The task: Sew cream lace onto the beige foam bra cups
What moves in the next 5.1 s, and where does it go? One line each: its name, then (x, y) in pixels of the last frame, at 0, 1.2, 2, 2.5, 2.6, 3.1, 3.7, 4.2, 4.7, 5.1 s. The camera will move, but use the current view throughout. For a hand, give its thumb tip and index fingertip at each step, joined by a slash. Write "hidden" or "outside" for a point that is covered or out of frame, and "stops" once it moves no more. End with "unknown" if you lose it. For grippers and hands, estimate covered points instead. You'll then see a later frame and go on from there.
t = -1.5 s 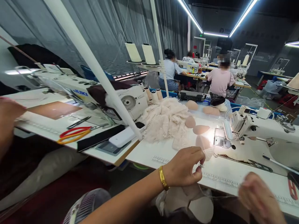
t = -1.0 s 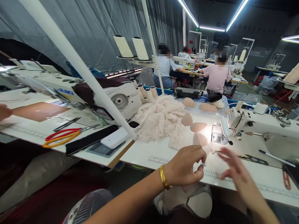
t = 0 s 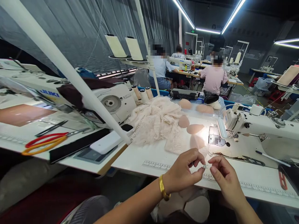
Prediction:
black thread snips: (255, 162) (255, 162) (255, 162) (255, 162) (255, 162) (255, 162) (255, 162) (247, 159) (236, 163) (221, 168)
metal bobbin case: (190, 164) (195, 168) hidden hidden hidden hidden hidden (194, 159) (195, 159) (196, 161)
left hand: (199, 169)/(204, 166) (203, 168)/(205, 168) (201, 165)/(205, 168) (201, 165)/(205, 168) (201, 164)/(205, 167) (201, 165)/(205, 167) (205, 166)/(207, 168) (209, 165)/(208, 163) (210, 167)/(208, 163) (212, 167)/(208, 165)
right hand: (210, 167)/(208, 164) (210, 166)/(207, 165) (210, 165)/(211, 172) (206, 164)/(206, 164) (208, 163)/(208, 162) (208, 165)/(212, 164) (213, 165)/(214, 168) (249, 162)/(244, 161) (221, 173)/(213, 160) (221, 174)/(210, 162)

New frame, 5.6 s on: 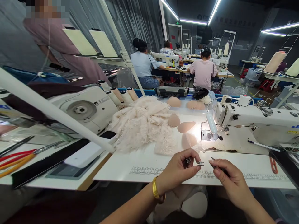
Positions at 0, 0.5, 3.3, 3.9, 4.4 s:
black thread snips: (221, 167) (253, 152) (246, 146) stops
nearly empty metal bobbin: (201, 164) (194, 162) (214, 171) (241, 159) hidden
metal bobbin case: (187, 162) (186, 164) (201, 171) hidden hidden
left hand: (200, 168)/(198, 165) (188, 165)/(191, 163) (210, 172)/(213, 172) (241, 157)/(237, 159) (265, 107)/(263, 105)
right hand: (214, 171)/(208, 163) (255, 149)/(251, 143) (250, 198)/(251, 204) (244, 161)/(241, 161) (273, 129)/(269, 127)

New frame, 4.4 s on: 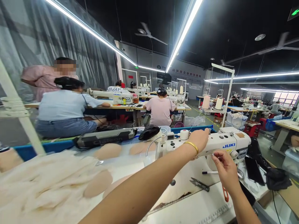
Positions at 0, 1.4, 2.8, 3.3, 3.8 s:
left hand: (208, 136)/(207, 135) (203, 133)/(197, 143) (201, 139)/(198, 149) unknown
right hand: (214, 156)/(213, 155) (201, 143)/(201, 142) (204, 138)/(206, 141) stops

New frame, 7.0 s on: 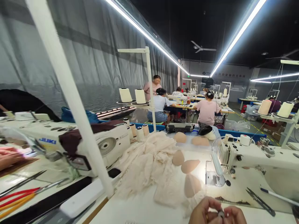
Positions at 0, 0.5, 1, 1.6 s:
metal bobbin case: (221, 215) (221, 209) (219, 212) (215, 206)
metal bobbin wound with thread: (221, 213) (221, 208) (219, 211) (215, 206)
left hand: (224, 216)/(220, 207) (225, 214)/(222, 204) (223, 216)/(220, 206) (216, 208)/(212, 198)

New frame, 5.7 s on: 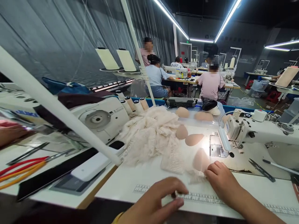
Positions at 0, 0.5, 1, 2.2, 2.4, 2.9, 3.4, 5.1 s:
beige foam bra cup with cream lace: (201, 162) (207, 180) (210, 167) (218, 161) (218, 161) (216, 158) (215, 164) (223, 160)
left hand: (184, 193)/(190, 188) (207, 169)/(204, 166) (214, 157)/(212, 160) (219, 153)/(219, 156) (219, 152)/(219, 155) (213, 150)/(214, 150) (216, 177)/(216, 170) (207, 155)/(214, 158)
right hand: (210, 173)/(205, 177) (221, 193)/(215, 184) (220, 168)/(221, 163) (226, 160)/(221, 159) (227, 160)/(222, 159) (225, 162)/(221, 159) (224, 164)/(221, 155) (236, 155)/(227, 150)

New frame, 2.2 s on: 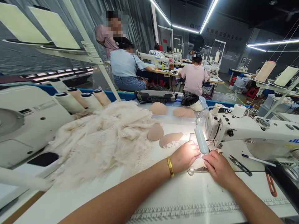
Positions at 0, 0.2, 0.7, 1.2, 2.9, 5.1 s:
beige foam bra cup with cream lace: (199, 163) (199, 163) (197, 161) (192, 171) (204, 161) (205, 161)
left hand: (199, 155)/(200, 158) (200, 154)/(200, 157) (193, 152)/(194, 152) (190, 193)/(193, 179) (186, 159)/(194, 161) (193, 155)/(196, 159)
right hand: (207, 161)/(202, 161) (208, 161)/(202, 160) (205, 165)/(202, 162) (201, 173)/(199, 160) (218, 155)/(208, 151) (216, 156)/(209, 153)

